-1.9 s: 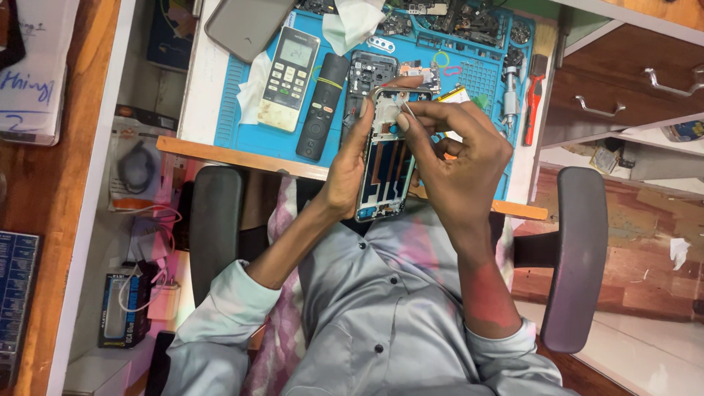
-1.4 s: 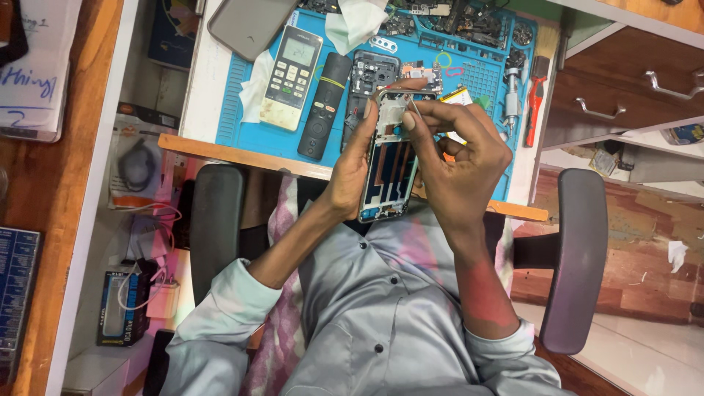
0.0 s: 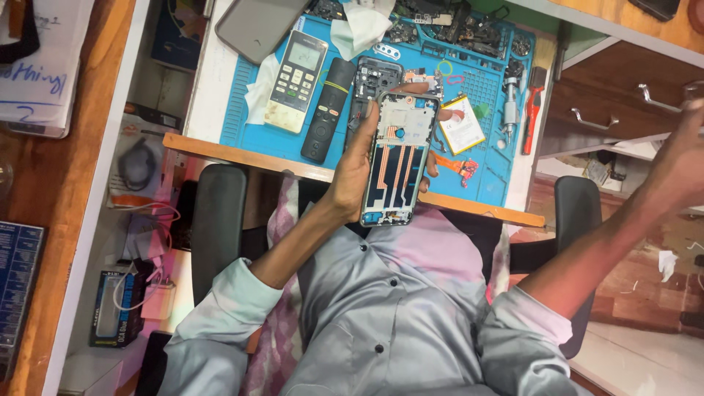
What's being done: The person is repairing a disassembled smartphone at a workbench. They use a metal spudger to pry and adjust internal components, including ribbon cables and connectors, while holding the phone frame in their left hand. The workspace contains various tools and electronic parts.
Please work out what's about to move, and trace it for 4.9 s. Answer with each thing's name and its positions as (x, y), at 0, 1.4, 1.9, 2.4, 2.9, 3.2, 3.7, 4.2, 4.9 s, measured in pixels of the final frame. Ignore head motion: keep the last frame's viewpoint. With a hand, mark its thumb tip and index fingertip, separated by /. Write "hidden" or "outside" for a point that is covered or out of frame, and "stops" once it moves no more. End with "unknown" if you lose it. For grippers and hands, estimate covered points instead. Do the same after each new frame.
thin metal spudger: hidden hidden (650, 131) (569, 127) (446, 122) (446, 128) (443, 121) (442, 122) (447, 132)
left hand: (369, 106)/(435, 125) (361, 100)/(414, 82) (358, 99)/(418, 76) (361, 102)/(426, 83) (370, 106)/(434, 94) (373, 108)/(436, 92) (372, 108)/(436, 94) (373, 106)/(441, 103) (375, 108)/(442, 98)
right hand: (690, 105)/(695, 110) (501, 127)/(504, 124) (620, 125)/(631, 122) (474, 132)/(480, 119) (443, 129)/(451, 114) (441, 130)/(449, 118) (440, 130)/(446, 116) (441, 130)/(448, 118) (442, 135)/(453, 124)

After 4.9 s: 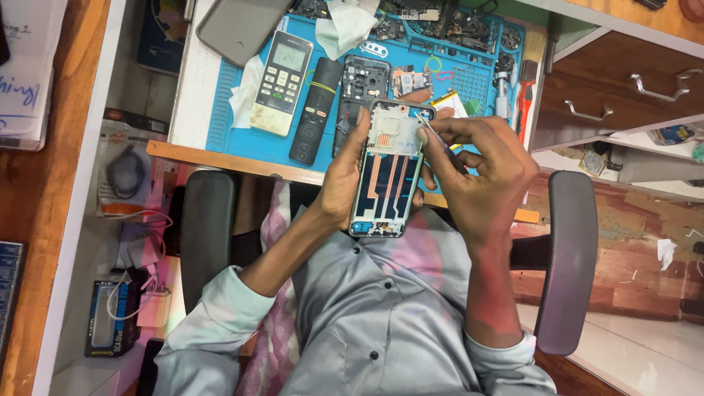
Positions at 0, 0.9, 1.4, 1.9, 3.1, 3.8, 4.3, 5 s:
thin metal spudger: (431, 130) (437, 132) (439, 137) (437, 133) (431, 125) (430, 126) (423, 120) (419, 117)

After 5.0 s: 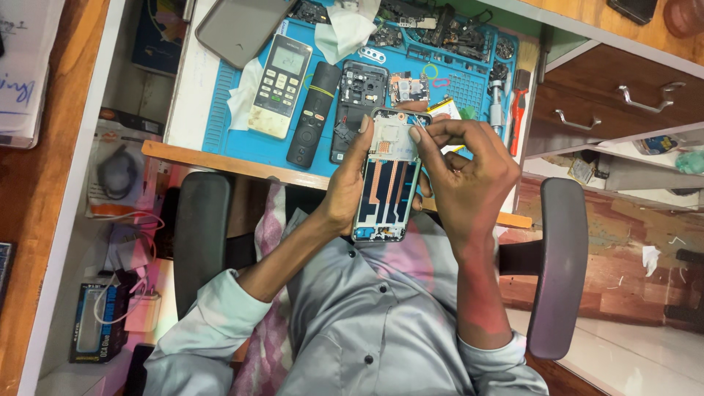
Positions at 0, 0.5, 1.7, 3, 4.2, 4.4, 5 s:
right hand: (419, 133)/(430, 132) (419, 136)/(431, 129) (421, 132)/(431, 124) (419, 132)/(428, 122) (414, 133)/(426, 124) (417, 130)/(427, 118) (419, 128)/(424, 118)

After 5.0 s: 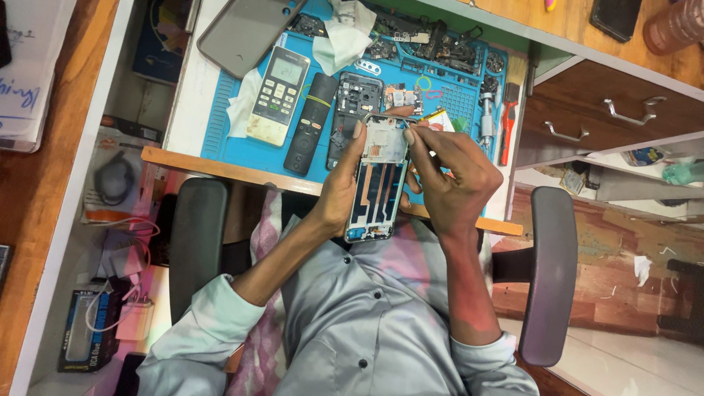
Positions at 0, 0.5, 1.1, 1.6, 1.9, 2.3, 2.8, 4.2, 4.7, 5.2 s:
thin metal spudger: (410, 125) (411, 124) (408, 133) (411, 127) (419, 128) (426, 129) (642, 163) (417, 134) stops
right hand: (413, 137)/(419, 127) (411, 133)/(417, 122) (402, 140)/(411, 124) (405, 131)/(415, 120) (408, 124)/(414, 122) (434, 122)/(436, 123) (614, 153)/(639, 145) (417, 144)/(425, 132) stops

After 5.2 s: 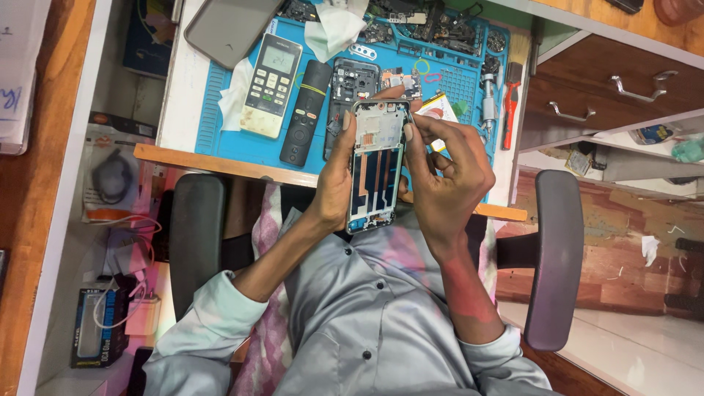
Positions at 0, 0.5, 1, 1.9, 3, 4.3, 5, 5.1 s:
left hand: (343, 113)/(398, 90) (345, 114)/(399, 92) (344, 115)/(399, 94) (346, 116)/(400, 95) (349, 118)/(404, 100) (346, 118)/(402, 101) (351, 122)/(411, 136) (354, 120)/(415, 129)

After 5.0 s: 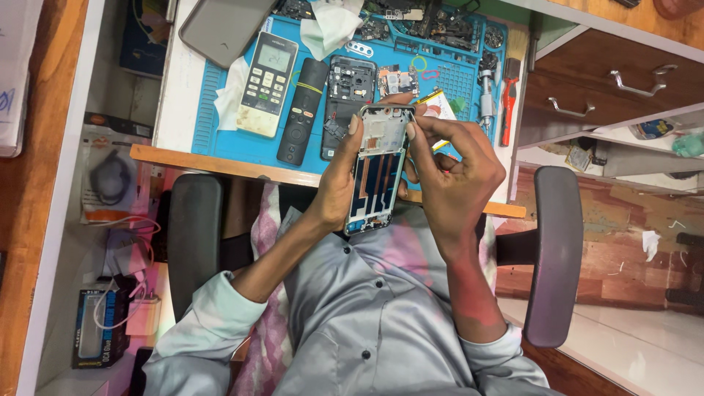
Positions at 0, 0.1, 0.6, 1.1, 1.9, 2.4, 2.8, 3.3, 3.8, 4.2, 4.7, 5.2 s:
smartphone frame with copper strips: (378, 169) (378, 170) (377, 171) (378, 171) (376, 173) (378, 171) (379, 172) (379, 172) (372, 168) (353, 153) (285, 106) (289, 99)
thin metal spudger: (412, 118) (411, 119) (408, 121) (407, 121) (403, 123) (404, 124) (406, 127) (402, 133) (536, 120) (608, 114) (492, 82) hidden
left hand: (349, 121)/(409, 135) (351, 119)/(412, 127) (352, 119)/(407, 100) (344, 118)/(404, 100) (344, 118)/(401, 104) (340, 117)/(402, 100) (339, 123)/(401, 105) (340, 123)/(402, 108) (329, 111)/(396, 92) (304, 100)/(375, 96) (217, 56)/(271, 5) (217, 40)/outside
right hand: (412, 129)/(419, 118) (414, 131)/(419, 120) (409, 132)/(416, 120) (410, 135)/(419, 122) (407, 137)/(413, 125) (410, 137)/(416, 124) (414, 137)/(418, 126) (415, 136)/(416, 126) (551, 99)/(549, 105) (580, 110)/(587, 110) (487, 90)/(485, 77) (477, 73)/(483, 67)

